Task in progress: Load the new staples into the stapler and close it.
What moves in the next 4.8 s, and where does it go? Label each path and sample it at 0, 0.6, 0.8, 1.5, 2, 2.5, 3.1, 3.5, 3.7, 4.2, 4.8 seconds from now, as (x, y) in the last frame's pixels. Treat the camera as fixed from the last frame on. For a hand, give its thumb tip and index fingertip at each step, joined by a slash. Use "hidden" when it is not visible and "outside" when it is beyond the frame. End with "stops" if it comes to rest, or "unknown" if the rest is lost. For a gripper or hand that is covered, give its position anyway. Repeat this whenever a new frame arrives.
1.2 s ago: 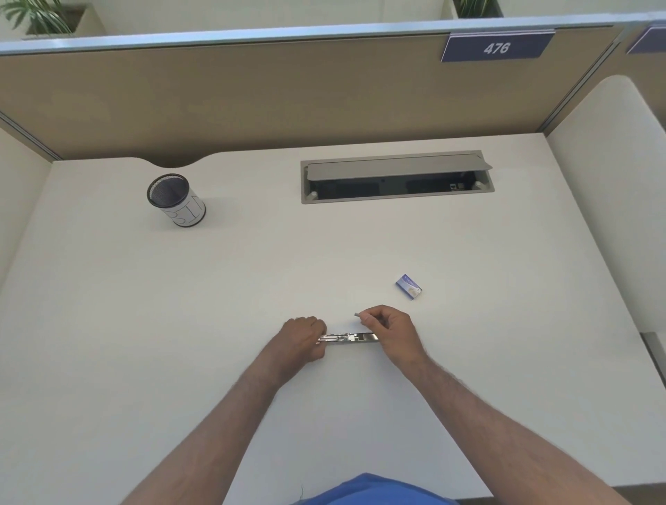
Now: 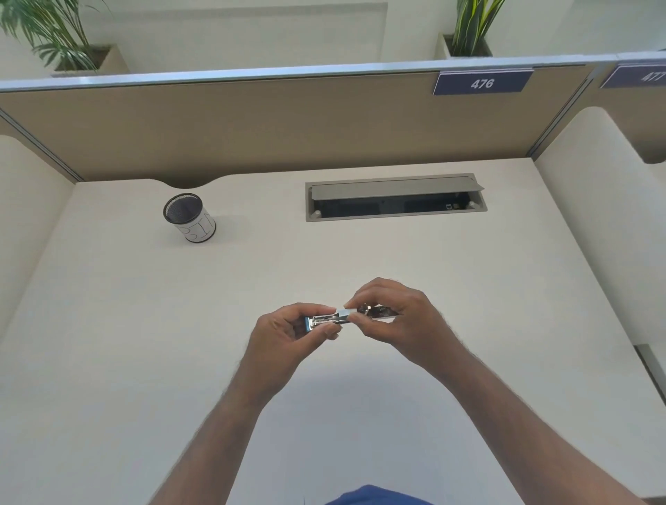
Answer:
small blue and metal stapler: (346, 317) (346, 318) (347, 319) (332, 302) (333, 307) (342, 307) (357, 306) (344, 305) (343, 312) (337, 333) (333, 352)
left hand: (333, 326)/(334, 313) (332, 327)/(333, 314) (332, 325)/(333, 312) (335, 311)/(335, 296) (325, 315)/(328, 301) (328, 314)/(330, 302) (327, 315)/(329, 307) (326, 307)/(332, 306) (334, 320)/(332, 308) (325, 345)/(327, 318) (321, 365)/(322, 343)
right hand: (356, 318)/(350, 313) (356, 322)/(351, 317) (352, 325)/(345, 313) (337, 293)/(339, 283) (341, 303)/(342, 298) (354, 312)/(339, 294) (378, 294)/(382, 284) (335, 339)/(331, 278) (347, 324)/(341, 287) (348, 340)/(340, 321) (341, 355)/(333, 336)

